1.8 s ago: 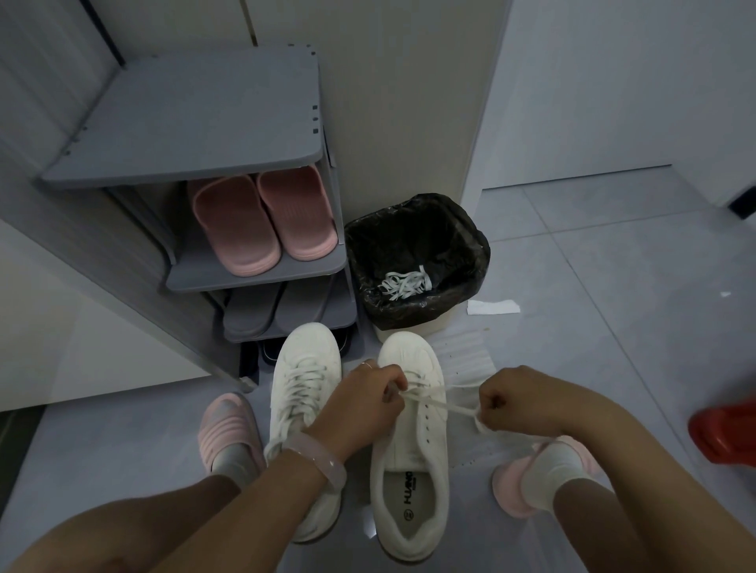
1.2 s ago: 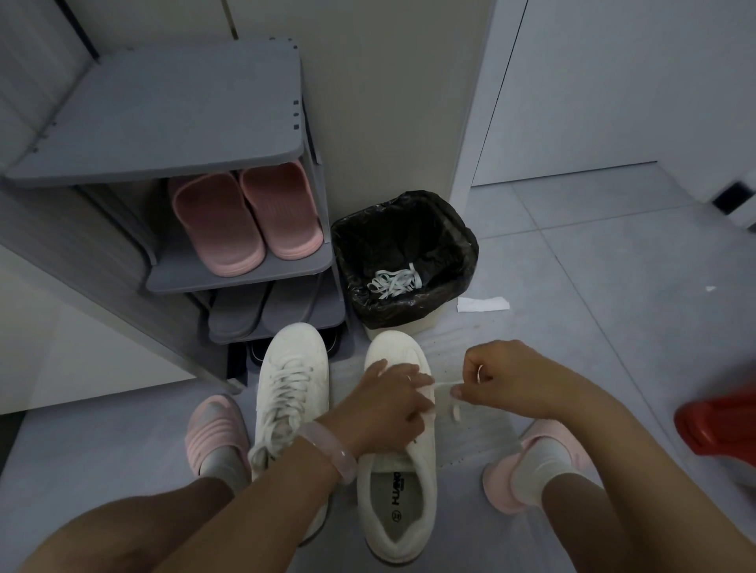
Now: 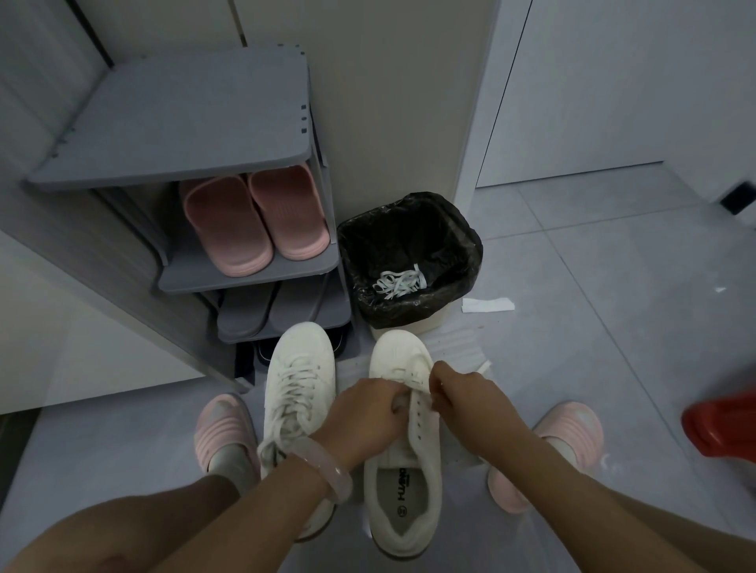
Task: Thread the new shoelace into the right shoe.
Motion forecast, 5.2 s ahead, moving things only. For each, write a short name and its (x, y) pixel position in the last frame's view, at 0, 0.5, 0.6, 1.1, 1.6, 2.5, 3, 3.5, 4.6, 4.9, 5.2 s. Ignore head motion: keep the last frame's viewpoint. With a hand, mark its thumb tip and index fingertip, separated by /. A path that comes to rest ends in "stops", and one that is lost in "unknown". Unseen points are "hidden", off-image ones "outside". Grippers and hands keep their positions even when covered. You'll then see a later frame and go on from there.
white shoelace: (416, 380) (414, 382) (414, 382) (414, 383) (408, 383) (410, 385) (395, 388) (411, 385) (418, 385) (413, 389) (411, 391)
left hand: (405, 397)/(412, 404) (411, 401)/(426, 398) (411, 401)/(425, 396) (417, 399)/(426, 395) (406, 396)/(417, 395) (403, 391)/(395, 388) (341, 377)/(333, 381) (408, 393)/(405, 379) (408, 392)/(403, 396) (407, 392)/(406, 398) (412, 406)/(411, 413)
right hand: (435, 383)/(433, 382) (430, 385)/(428, 388) (427, 383)/(426, 384) (430, 392)/(432, 397) (404, 408)/(400, 386) (402, 414)/(418, 355) (434, 379)/(436, 376) (416, 381)/(424, 387) (442, 367)/(440, 357) (405, 415)/(415, 364) (397, 418)/(401, 365)

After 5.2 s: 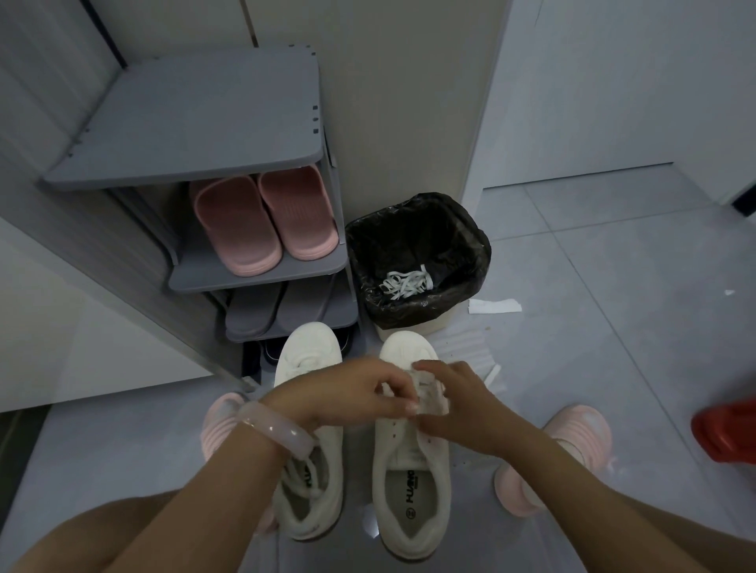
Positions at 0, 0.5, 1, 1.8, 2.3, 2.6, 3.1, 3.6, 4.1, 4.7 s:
white shoelace: (421, 392) (525, 365) (447, 357) (368, 385) (382, 375) (361, 330) (375, 402) (398, 383) stops
left hand: (421, 408)/(420, 414) (431, 369)/(425, 356) (423, 327)/(426, 315) (326, 364)/(336, 378) (356, 342)/(363, 344) (331, 281)/(345, 315) (353, 360)/(371, 343) (384, 374)/(388, 375) (384, 363)/(384, 364) (382, 368)/(386, 369)
right hand: (405, 420)/(409, 366) (651, 258)/(647, 251) (528, 360)/(548, 391) (389, 293)/(372, 319) (356, 323)/(328, 343) (342, 350)/(327, 374) (408, 380)/(397, 397) (416, 402)/(392, 406) (411, 399)/(397, 411) (411, 396)/(398, 408)

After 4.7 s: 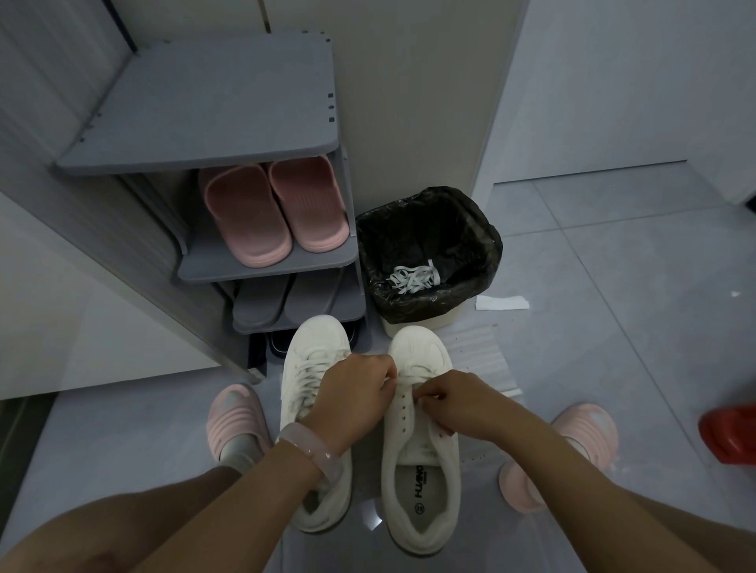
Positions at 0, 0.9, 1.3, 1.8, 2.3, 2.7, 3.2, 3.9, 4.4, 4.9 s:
white shoelace: (409, 379) (410, 375) (412, 379) (461, 396) (429, 371) (469, 395) (424, 381) (431, 386) hidden hidden
left hand: (394, 363)/(397, 363) (403, 377)/(400, 376) (409, 403)/(382, 425) (407, 402)/(385, 423) (401, 401)/(388, 417) (408, 383)/(395, 391) (405, 378)/(407, 381) (417, 398)/(403, 392) unknown
right hand: (422, 391)/(409, 403) (407, 394)/(402, 400) (440, 381)/(432, 391) (519, 299)/(504, 300) (459, 332)/(460, 339) (518, 388)/(520, 397) (432, 387)/(441, 389) (448, 383)/(459, 388) unknown

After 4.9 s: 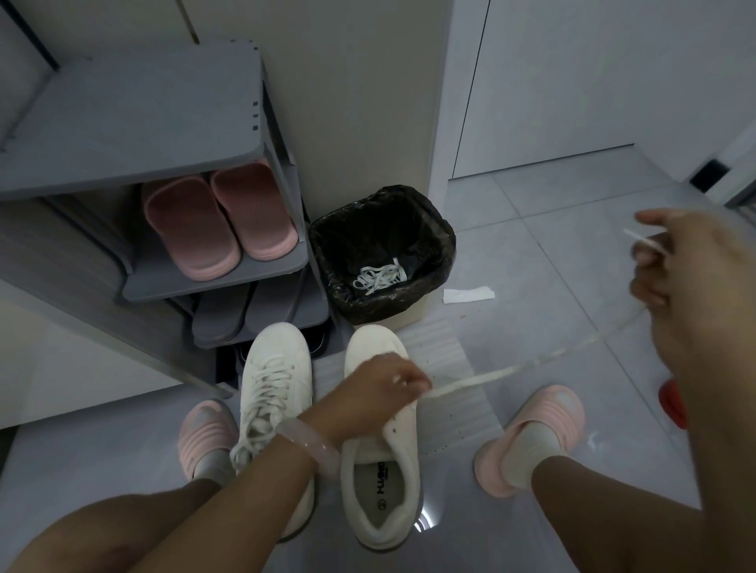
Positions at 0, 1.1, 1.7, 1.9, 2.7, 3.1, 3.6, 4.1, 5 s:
white shoelace: hidden (376, 382) (374, 380) (375, 378) (345, 392) (345, 375) (376, 383) (381, 382) (389, 388)

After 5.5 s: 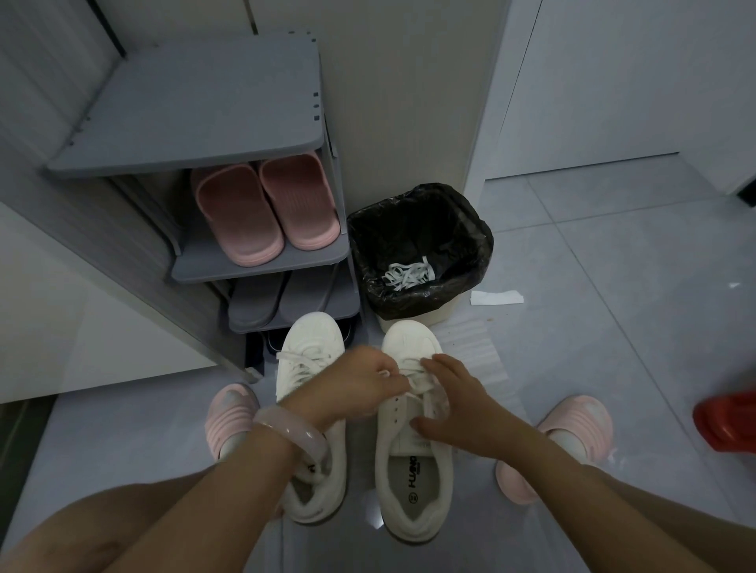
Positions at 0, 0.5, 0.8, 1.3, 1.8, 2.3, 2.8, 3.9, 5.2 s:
white shoelace: (413, 376) (418, 359) (463, 372) (407, 359) (459, 340) (420, 352) (412, 370) (437, 361) (427, 405)
left hand: (405, 377)/(397, 396) (408, 342)/(427, 336) (389, 386)/(382, 388) (394, 347)/(404, 353) (384, 355)/(375, 371) (378, 370)/(371, 384) (380, 385)/(377, 397) (408, 392)/(393, 398) (401, 379)/(405, 358)
right hand: (405, 421)/(420, 352) (409, 377)/(404, 384) (539, 303)/(525, 288) (389, 373)/(384, 371) (532, 263)/(538, 234) (468, 333)/(453, 324) (438, 351)/(429, 351) (395, 403)/(392, 404) (436, 418)/(450, 423)

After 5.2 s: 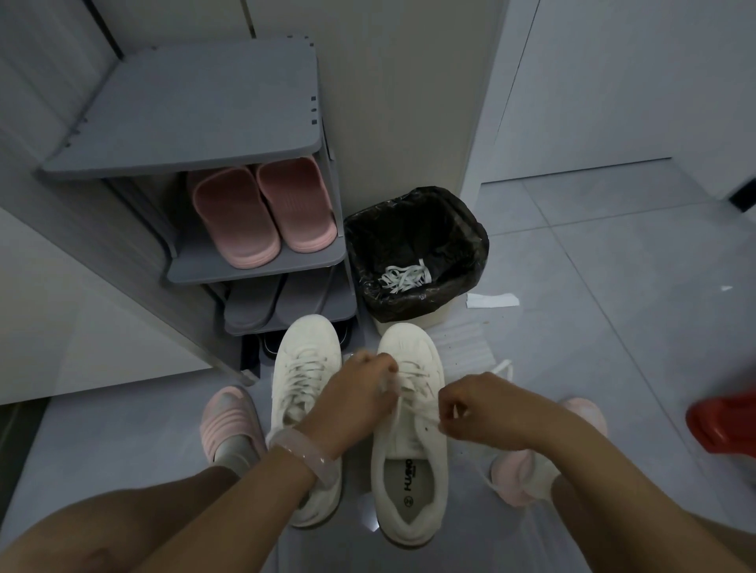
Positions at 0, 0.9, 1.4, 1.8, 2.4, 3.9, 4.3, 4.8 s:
white shoelace: (423, 408) (415, 399) (453, 386) (465, 369) (495, 373) (401, 397) (412, 387) (412, 382)
left hand: (397, 381)/(401, 360) (375, 370)/(379, 366) (389, 417)/(365, 423) (424, 391)/(418, 388) (428, 394)/(437, 389) (308, 375)/(298, 395) (393, 378)/(400, 381) (413, 416)/(427, 411)
right hand: (432, 421)/(446, 425) (435, 402)/(441, 405) (500, 350)/(522, 362) (485, 316)/(480, 326) (585, 257)/(574, 255) (464, 353)/(443, 346) (444, 396)/(433, 398) (434, 394)/(432, 399)

